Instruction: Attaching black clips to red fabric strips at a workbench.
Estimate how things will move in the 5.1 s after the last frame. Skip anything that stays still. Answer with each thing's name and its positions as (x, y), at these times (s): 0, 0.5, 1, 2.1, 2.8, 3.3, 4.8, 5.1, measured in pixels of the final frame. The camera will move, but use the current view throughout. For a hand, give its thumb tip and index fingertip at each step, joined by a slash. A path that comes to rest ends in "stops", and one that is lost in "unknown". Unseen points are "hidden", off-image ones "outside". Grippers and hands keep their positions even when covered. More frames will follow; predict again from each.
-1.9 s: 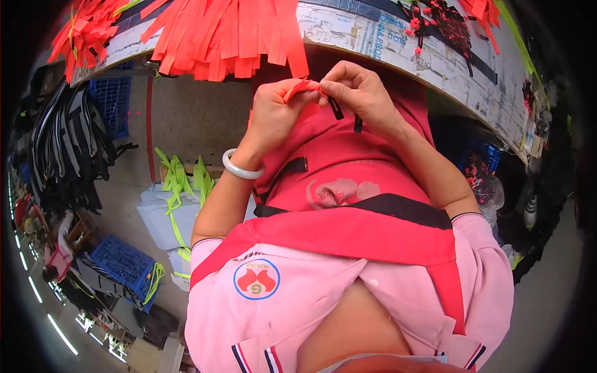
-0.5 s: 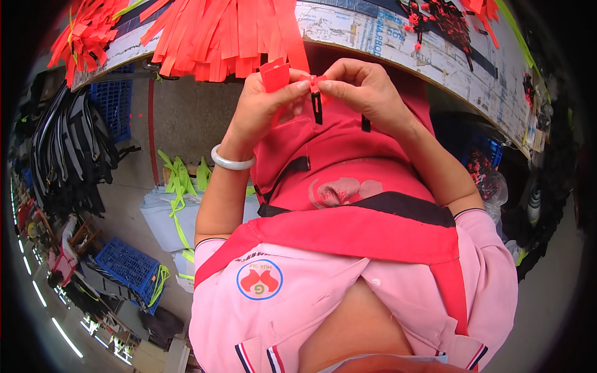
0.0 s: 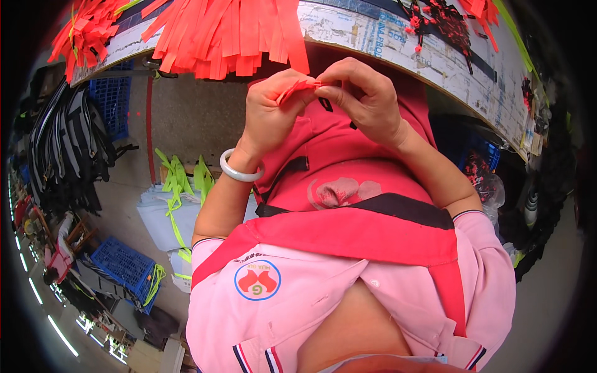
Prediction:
red fabric strip: (297, 90) (297, 95) (300, 95) (277, 83) outside (277, 1) hidden hidden
black clip with red slider: (325, 103) (322, 107) (315, 107) hidden outside outside stops
red fabric strip: hidden hidden hidden hidden (249, 71) (285, 81) (305, 86) (303, 90)
left hand: (317, 94)/(316, 86) (320, 94)/(322, 86) (316, 91)/(322, 82) (301, 80)/(297, 80) (277, 65)/(279, 64) (295, 67)/(312, 75) (310, 75)/(305, 76) (307, 71)/(302, 78)
right hand: (321, 94)/(323, 81) (320, 98)/(321, 84) (319, 95)/(319, 85) (307, 91)/(309, 81) outside (303, 64)/(306, 64) (317, 75)/(318, 85) (316, 75)/(316, 82)

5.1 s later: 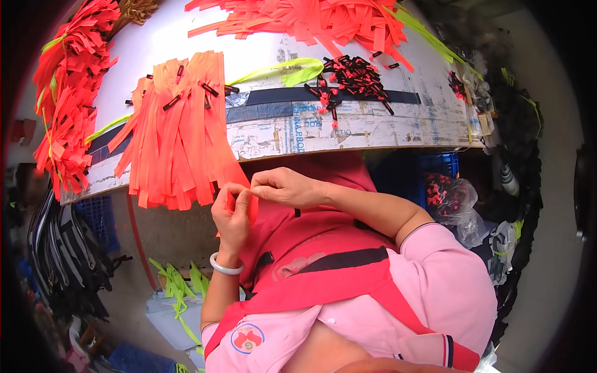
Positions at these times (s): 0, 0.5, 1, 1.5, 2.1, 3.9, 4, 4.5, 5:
red fabric strip: (250, 207) (250, 203) (249, 209) (259, 206) (257, 209) (255, 211) (255, 211) (236, 221) (239, 223)
black clip with red slider: (298, 213) (300, 204) (294, 211) (288, 213) (275, 191) (272, 200) (274, 202) (260, 212) (262, 217)
left hand: (247, 190)/(246, 197) (248, 193)/(249, 192) (242, 185)/(246, 189) (261, 186)/(260, 187) (255, 192)/(260, 189) (260, 202)/(260, 195) (258, 201)/(260, 196) (241, 202)/(248, 198) (242, 204)/(251, 200)
right hand: (255, 192)/(258, 195) (259, 188)/(259, 195) (254, 187)/(257, 196) (256, 195)/(258, 201) (271, 178)/(266, 177) (261, 189)/(261, 192) (262, 190)/(263, 194) (261, 188)/(258, 189) (259, 203)/(260, 203)

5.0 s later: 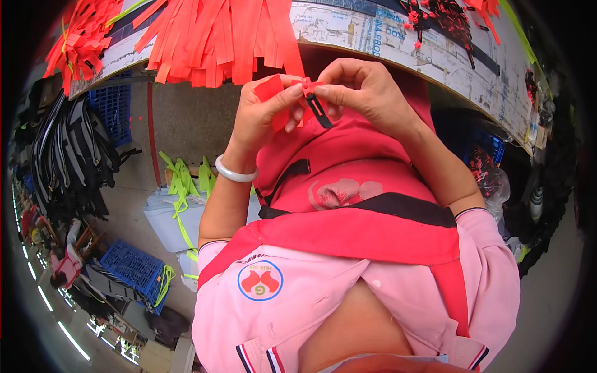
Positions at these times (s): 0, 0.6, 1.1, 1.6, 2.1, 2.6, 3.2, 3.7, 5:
red fabric strip: (285, 107) (293, 97) (291, 101) (292, 100) (294, 107) (307, 95) (219, 6) (249, 4) hidden
black clip with red slider: (317, 108) (324, 73) (331, 119) (326, 122) (326, 126) (328, 120) outside outside outside
left hand: (296, 85)/(308, 85) (313, 97)/(316, 90) (309, 99)/(313, 91) (308, 103)/(315, 95) (312, 104)/(317, 98) (314, 99)/(319, 91) (263, 80)/(262, 72) (308, 85)/(306, 83) (336, 40)/(345, 48)
right hand: (321, 88)/(319, 90) (323, 86)/(319, 80) (315, 104)/(315, 87) (314, 105)/(317, 93) (312, 109)/(315, 99) (317, 100)/(320, 92) outside (296, 73)/(294, 67) outside

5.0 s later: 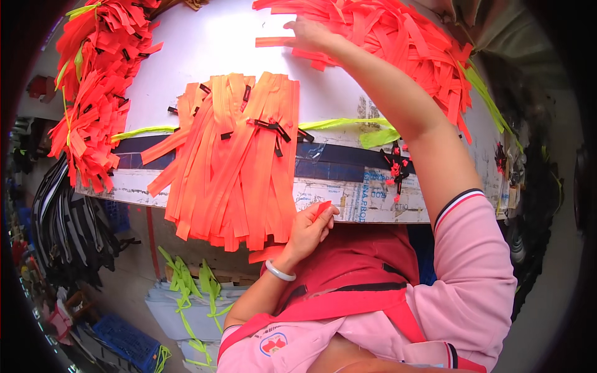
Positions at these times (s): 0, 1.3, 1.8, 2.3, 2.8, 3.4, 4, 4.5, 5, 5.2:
bunch of red fabric strips: (350, 42) (349, 47) (388, 42) (492, 155) (334, 262) (318, 259) (324, 256) (324, 273) (307, 259) (319, 258)
red fabric strip: hidden hidden hidden hidden hidden hidden (332, 214) (319, 233) (428, 238) (313, 222)
right hand: (287, 49)/(286, 29) (338, 47)/(330, 39) outside (523, 134)/(513, 109) (316, 231)/(309, 209) (339, 203)/(341, 189) (323, 216)/(332, 199) (325, 225)/(322, 204) (450, 205)/(433, 189) (324, 230)/(329, 219)

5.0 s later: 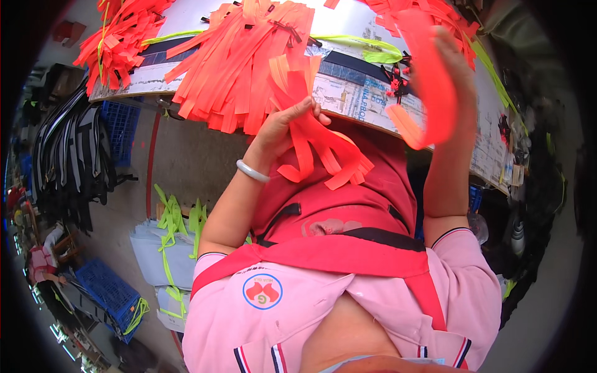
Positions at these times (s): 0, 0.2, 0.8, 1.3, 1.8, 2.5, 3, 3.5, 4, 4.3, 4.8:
bunch of red fabric strips: (308, 126) (320, 121) (321, 120) (325, 134) (326, 143) (327, 108) (296, 96) (321, 124) (314, 127) (254, 118) (299, 144)
red fabric strip: (431, 89) (319, 88) hidden hidden hidden hidden hidden hidden hidden hidden hidden
red fabric strip: hidden hidden hidden hidden hidden hidden hidden hidden (337, 103) (351, 137) (321, 139)
left hand: (310, 102)/(319, 100) (327, 96)/(331, 93) (336, 119)/(337, 117) (339, 124)/(341, 116) (339, 121)/(341, 109) (350, 70)/(345, 69) (314, 64)/(316, 74) (348, 122)/(343, 122) (331, 112)/(332, 119) (239, 75)/(256, 75) (315, 134)/(315, 128)
right hand: (440, 43)/(424, 36) (329, 94)/(335, 87) (329, 66)/(324, 74) (319, 80)/(306, 78) (312, 114)/(300, 92) (318, 135)/(300, 103) (304, 145)/(298, 132) (336, 82)/(323, 39) (354, 99)/(351, 91) (392, 110)/(383, 107) (333, 128)/(328, 130)

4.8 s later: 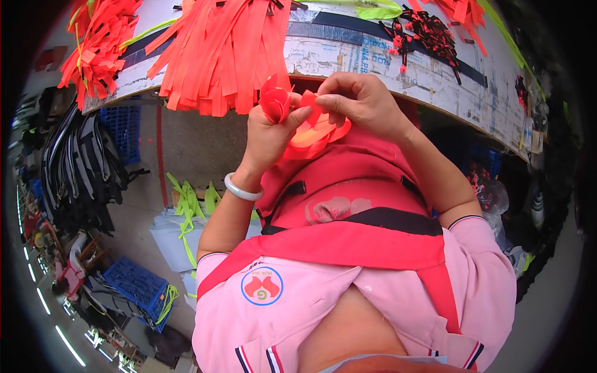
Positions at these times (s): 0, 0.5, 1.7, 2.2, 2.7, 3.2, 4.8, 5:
bunch of red fabric strips: (289, 121) (298, 125) (321, 124) (325, 125) (327, 126) (322, 116) (307, 112) (312, 108)
red fabric strip: (312, 112) (317, 135) hidden hidden hidden hidden hidden hidden
handful of black clips: (399, 41) (399, 41) (402, 36) (426, 52) (427, 41) (420, 63) (373, 63) (382, 98)
left hand: (305, 108)/(304, 100) (314, 116)/(314, 119) (329, 126)/(329, 131) (332, 127)/(333, 131) (338, 128)/(338, 133) (338, 114)/(337, 117) (323, 99)/(324, 92) (327, 97)/(329, 89)
right hand: (322, 98)/(318, 101) (325, 120)/(328, 117) (391, 42)/(395, 35) (412, 53)/(425, 40) (418, 36)/(421, 39) (412, 34)/(410, 46) (358, 58)/(359, 67) (378, 80)/(379, 97)

